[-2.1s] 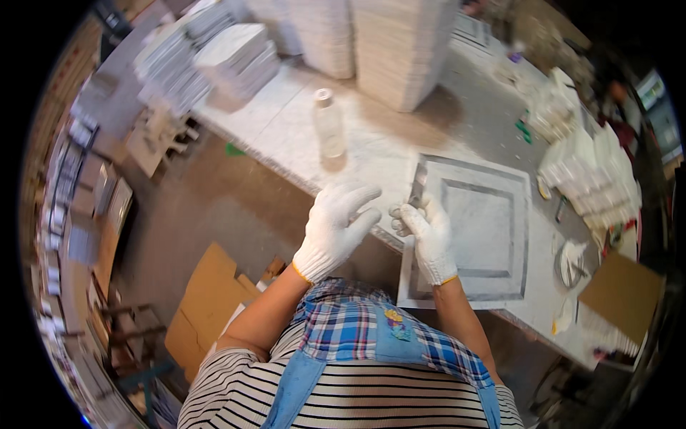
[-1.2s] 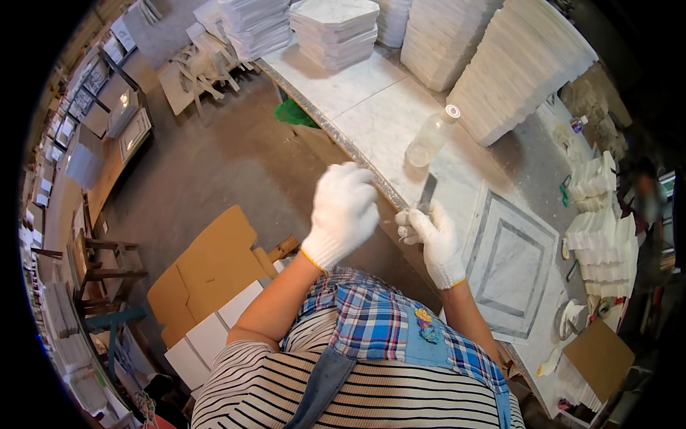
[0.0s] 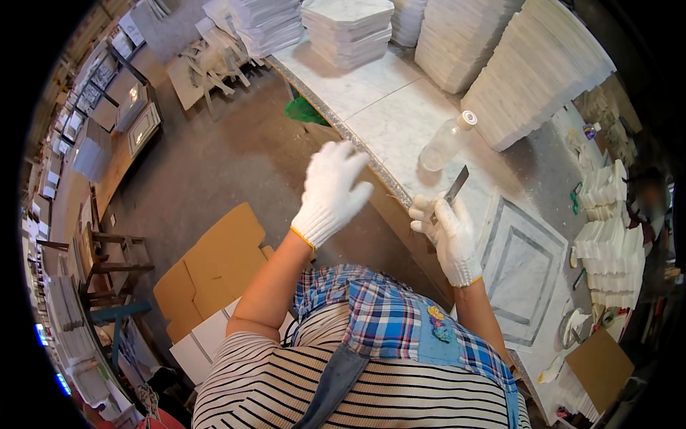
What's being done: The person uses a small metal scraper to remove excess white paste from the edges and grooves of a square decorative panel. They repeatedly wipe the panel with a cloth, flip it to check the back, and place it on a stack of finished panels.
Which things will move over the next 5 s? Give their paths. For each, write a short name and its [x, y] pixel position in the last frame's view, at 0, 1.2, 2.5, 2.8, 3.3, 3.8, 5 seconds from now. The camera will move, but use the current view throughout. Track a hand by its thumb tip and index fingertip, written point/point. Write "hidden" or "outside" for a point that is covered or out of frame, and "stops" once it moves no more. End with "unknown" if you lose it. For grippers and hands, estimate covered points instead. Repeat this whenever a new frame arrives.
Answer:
square white marble panel with gray inlaid borders: [521, 275] [521, 275] [521, 275] [521, 275] [508, 274] stops
small metal scraper blade: [457, 184] [461, 200] [549, 312] [578, 320] [573, 332] stops
left hand: [361, 189]/[367, 155] [359, 198]/[346, 189] [506, 320]/[506, 285] [462, 283]/[434, 270] [443, 282]/[424, 295] [443, 287]/[425, 290] [448, 269]/[429, 288]
right hand: [441, 200]/[430, 192] [455, 212]/[451, 206] [544, 309]/[541, 303] [571, 331]/[570, 328] [569, 341]/[569, 338] [572, 341]/[575, 340] [518, 335]/[521, 335]

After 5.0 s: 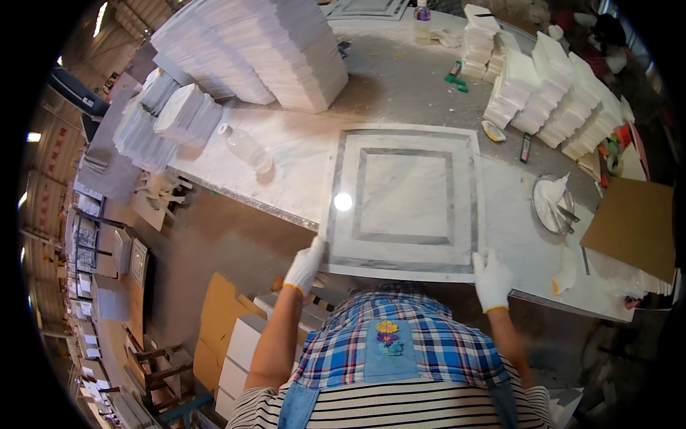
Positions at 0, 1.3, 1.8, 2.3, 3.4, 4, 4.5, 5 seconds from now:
left hand: [321, 236]/[328, 261] [278, 228]/[288, 236] [278, 244]/[298, 247] [298, 235]/[289, 235] [379, 253]/[384, 234] [352, 260]/[342, 241] [318, 235]/[326, 248] [320, 232]/[334, 241]
right hand: [477, 256]/[487, 253] [561, 262]/[569, 249] [561, 257]/[572, 246] [470, 281]/[483, 261] [443, 276]/[442, 256] [445, 273]/[445, 254] [462, 268]/[456, 256] [467, 274]/[469, 256]

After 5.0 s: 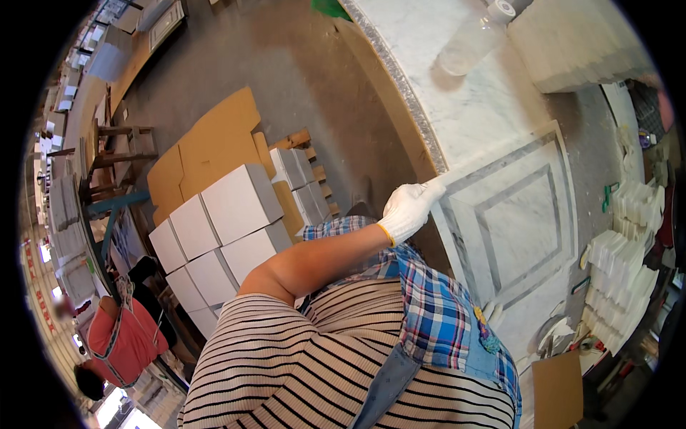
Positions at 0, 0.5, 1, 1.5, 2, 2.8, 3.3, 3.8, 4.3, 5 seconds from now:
square white marble panel with gray inlaid borders: [514, 227] [518, 225] [518, 225] [518, 225] [523, 226] [622, 233] [625, 214] [626, 200] stops
square brown cardboard sheet: [557, 393] [557, 393] [557, 393] [557, 393] [557, 393] [557, 393] [555, 413] [554, 388] [568, 395] [609, 374]
left hand: [440, 188]/[435, 201] [430, 205]/[424, 175] [419, 210]/[425, 175] [425, 221]/[444, 209] [452, 236]/[478, 231] [658, 216]/[673, 219] [659, 221]/[676, 216] [660, 212]/[679, 211] [663, 200]/[678, 203] unknown
right hand: [477, 310]/[491, 302] [475, 313]/[489, 304] [474, 311]/[490, 303] [465, 312]/[489, 300] [462, 312]/[486, 296] [629, 317]/[636, 312] [601, 378]/[608, 380] outside outside outside

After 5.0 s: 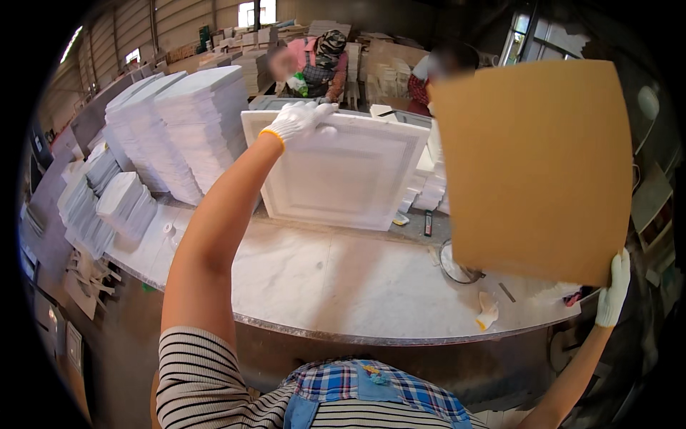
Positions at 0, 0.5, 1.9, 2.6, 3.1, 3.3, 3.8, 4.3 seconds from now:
square white marble panel with gray inlaid borders: [334, 172] [327, 172] [336, 170] [344, 150] [346, 135] [352, 140] [346, 228] [315, 283]
square brown cardboard sheet: [536, 172] [393, 284] [331, 219] [329, 198] [330, 183] [328, 185] [343, 235] hidden
left hand: [330, 130]/[328, 110] [328, 122]/[329, 109] [328, 137]/[333, 124] [335, 140]/[332, 121] [328, 139]/[317, 134] [326, 145]/[315, 139] [292, 234]/[300, 218] [300, 335]/[304, 314]
right hand: [619, 255]/[615, 242] [556, 317]/[558, 299] [412, 228]/[404, 213] [403, 189]/[400, 175] [401, 159]/[399, 137] [399, 158]/[401, 132] [398, 247]/[399, 231] [377, 350]/[364, 334]

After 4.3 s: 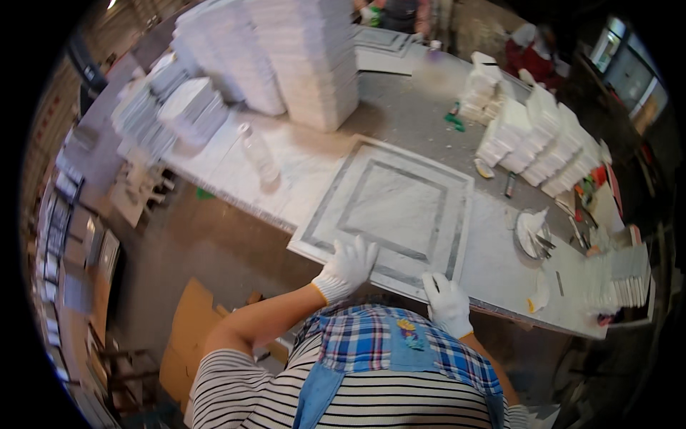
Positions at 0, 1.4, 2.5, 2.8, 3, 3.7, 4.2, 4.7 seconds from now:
square white marble panel with gray inlaid borders: [392, 212] [394, 224] [383, 221] [385, 225] [389, 224] [390, 229] [392, 221] [396, 223]
left hand: [362, 264]/[373, 243] [309, 240]/[317, 250] [315, 253]/[319, 266] [322, 231]/[313, 243] [328, 229]/[314, 238] [325, 249]/[316, 262] [324, 248]/[316, 261] [323, 241]/[324, 257]
right hand: [435, 298]/[428, 278] [426, 162]/[433, 154] [421, 165]/[427, 164] [424, 180]/[434, 164] [444, 197]/[458, 184] [456, 203]/[469, 195] [468, 186]/[463, 186] [475, 189]/[462, 189]

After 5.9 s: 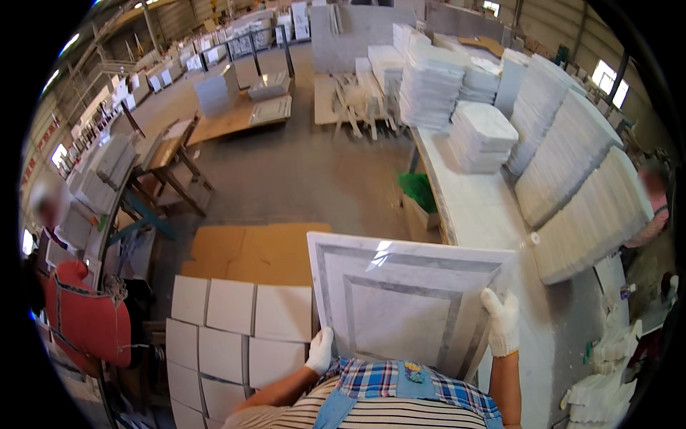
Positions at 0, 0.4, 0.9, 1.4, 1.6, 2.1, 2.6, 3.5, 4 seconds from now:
square white marble panel with gray inlaid borders: [402, 316] [344, 277] [330, 233] [306, 229] [297, 224] [302, 184] [296, 173] [304, 114] [338, 85]
left hand: [330, 328]/[333, 331] [296, 319]/[303, 324] [286, 292]/[294, 300] [280, 291]/[288, 300] [278, 296]/[287, 303] [275, 237]/[286, 250] [281, 231]/[291, 244] [271, 146]/[277, 159] [299, 99]/[301, 111]
right hand: [486, 292]/[489, 277] [408, 226]/[406, 220] [382, 176]/[379, 174] [340, 160]/[339, 163] [324, 153]/[322, 157] [320, 128]/[318, 134] [306, 117]/[303, 123] [327, 73]/[325, 85] [382, 64]/[377, 76]

